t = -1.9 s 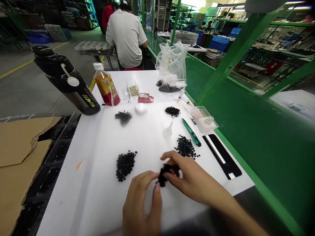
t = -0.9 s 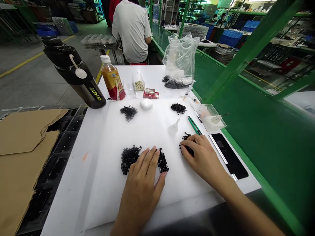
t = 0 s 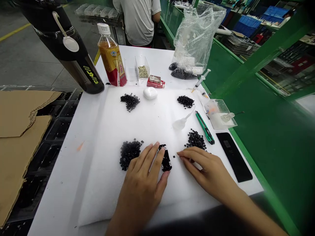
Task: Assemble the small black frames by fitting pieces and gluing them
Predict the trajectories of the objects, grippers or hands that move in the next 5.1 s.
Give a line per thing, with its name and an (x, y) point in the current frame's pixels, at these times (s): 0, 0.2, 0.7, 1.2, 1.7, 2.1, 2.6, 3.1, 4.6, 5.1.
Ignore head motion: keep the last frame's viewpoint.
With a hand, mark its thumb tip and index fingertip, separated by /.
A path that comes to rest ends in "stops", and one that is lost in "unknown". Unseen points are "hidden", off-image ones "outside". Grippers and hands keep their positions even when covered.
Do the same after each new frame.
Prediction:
small black plastic frame: (165, 158) (165, 159) (164, 159) (165, 159) (164, 158) (163, 159) (161, 162) (161, 167) (163, 158) (163, 159)
tiny black piece: (174, 157) (171, 157) (177, 158) (177, 161) (172, 167) (172, 167) hidden hidden hidden hidden
tiny black piece: hidden hidden hidden hidden hidden hidden hidden (141, 142) (182, 162) (179, 162)
left hand: (164, 169)/(165, 149) (164, 170)/(165, 150) (163, 170)/(166, 151) (163, 171)/(168, 155) (164, 171)/(167, 155) (164, 171)/(167, 156) (158, 175)/(164, 168) (156, 175)/(162, 170) (158, 173)/(164, 167) (158, 173)/(165, 167)
right hand: (185, 160)/(177, 156) (182, 158)/(172, 160) (181, 158)/(178, 158) (183, 163)/(178, 162) (178, 171)/(174, 171) (182, 174)/(171, 169) (153, 146)/(149, 146) (143, 143)/(144, 144) (186, 165)/(184, 162) (184, 164)/(181, 161)

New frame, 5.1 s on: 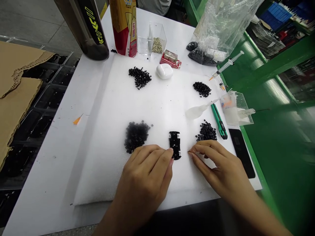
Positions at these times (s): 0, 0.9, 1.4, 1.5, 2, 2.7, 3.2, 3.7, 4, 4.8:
small black plastic frame: (175, 146) (174, 144) (171, 143) (171, 143) (171, 145) (176, 146) (181, 153) (184, 160) (182, 158) (185, 154)
white glue bottle with thin nozzle: (195, 112) (195, 112) (195, 112) (195, 112) (195, 112) (195, 112) (195, 112) (161, 112) (210, 130) (233, 160)
tiny black piece: (189, 151) (173, 158) hidden hidden hidden hidden hidden hidden hidden hidden
left hand: (168, 159)/(176, 154) (158, 157)/(174, 136) (157, 156)/(168, 133) (158, 156)/(167, 132) (159, 157)/(169, 137) (161, 165)/(177, 158) (167, 151)/(190, 141) (174, 165)/(183, 155) (175, 164)/(185, 155) (179, 159)/(187, 155)
right hand: (194, 154)/(192, 151) (179, 164)/(173, 158) (183, 163)/(171, 157) (184, 163)/(171, 157) (185, 174)/(174, 161) (226, 126)/(230, 116) (205, 124)/(209, 106) (160, 114)/(162, 109) (215, 125)/(204, 118) (230, 145)/(229, 159)

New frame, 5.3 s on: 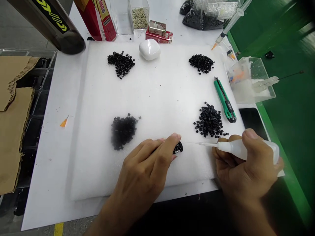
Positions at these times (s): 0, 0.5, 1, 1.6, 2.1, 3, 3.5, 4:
white glue bottle with thin nozzle: (249, 150) (245, 151) (241, 150) (238, 150) (237, 150) (236, 150) (245, 150) (252, 151)
left hand: (170, 154)/(178, 135) (175, 149)/(174, 130) (173, 150)/(170, 124) (173, 149)/(170, 124) (173, 149)/(170, 124) (173, 149)/(170, 124) (173, 151)/(170, 127) (169, 158)/(176, 139)
right hand: (238, 133)/(248, 157) (237, 134)/(241, 155) (232, 134)/(233, 154) (230, 135)/(233, 157) (229, 135)/(231, 156) (231, 134)/(232, 154) (244, 135)/(249, 160) (250, 135)/(257, 162)

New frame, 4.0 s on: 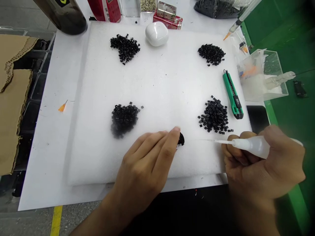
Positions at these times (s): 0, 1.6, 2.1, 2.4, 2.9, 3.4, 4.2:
small black plastic frame: hidden (179, 132) (178, 132) (172, 136) hidden hidden hidden
white glue bottle with thin nozzle: (261, 146) (249, 143) (248, 143) (258, 117) (192, 84) stops
left hand: (170, 150)/(179, 130) (171, 155)/(182, 137) (170, 156)/(181, 137) (171, 149)/(180, 134) (168, 148)/(181, 143) (167, 147)/(180, 141) (168, 149)/(179, 144)
right hand: (259, 130)/(264, 158) (236, 127)/(249, 157) (236, 127)/(251, 156) (267, 99)/(257, 112) (246, 76)/(258, 51) unknown

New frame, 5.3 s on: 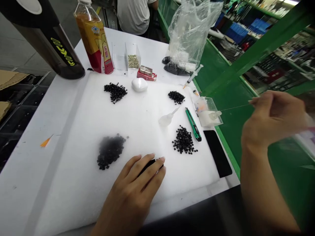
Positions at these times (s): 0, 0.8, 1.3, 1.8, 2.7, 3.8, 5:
small black plastic frame: (152, 165) (186, 187) (290, 161) (290, 161) (290, 161) (290, 161) hidden
small black plastic frame: (248, 144) (248, 144) (268, 161) (281, 171) (155, 164) (148, 162) (144, 168)
thin metal needle tool: (237, 106) (226, 109) (226, 109) (226, 109) (226, 109) hidden hidden
left hand: (150, 177)/(169, 170) (132, 175)/(137, 163) unknown
right hand: (270, 95)/(263, 91) (168, 179)/(167, 164) (253, 156)/(255, 158) (281, 171)/(279, 170) (181, 130)/(177, 134) (166, 170)/(162, 171) (137, 142)/(132, 142)

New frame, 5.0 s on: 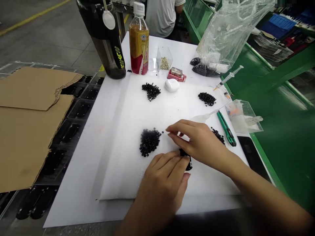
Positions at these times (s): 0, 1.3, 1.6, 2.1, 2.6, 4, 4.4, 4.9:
small black plastic frame: (186, 159) (185, 155) (185, 155) (184, 155) (184, 153) (184, 155) (186, 156) (188, 156)
tiny black piece: (163, 132) (170, 125) (170, 126) (190, 168) hidden hidden hidden hidden
left hand: (187, 171)/(193, 160) (185, 171)/(192, 160) (183, 171)/(192, 160) (170, 167)/(186, 145) (171, 167)/(184, 145) (174, 166)/(185, 147) (174, 165)/(187, 147) (173, 176)/(190, 167)
right hand: (175, 135)/(170, 136) (176, 126)/(172, 126) (174, 125)/(172, 128) (198, 174)/(192, 170) (200, 175)/(184, 168) (196, 181)/(183, 171) (191, 180)/(183, 169) (213, 177)/(207, 166)

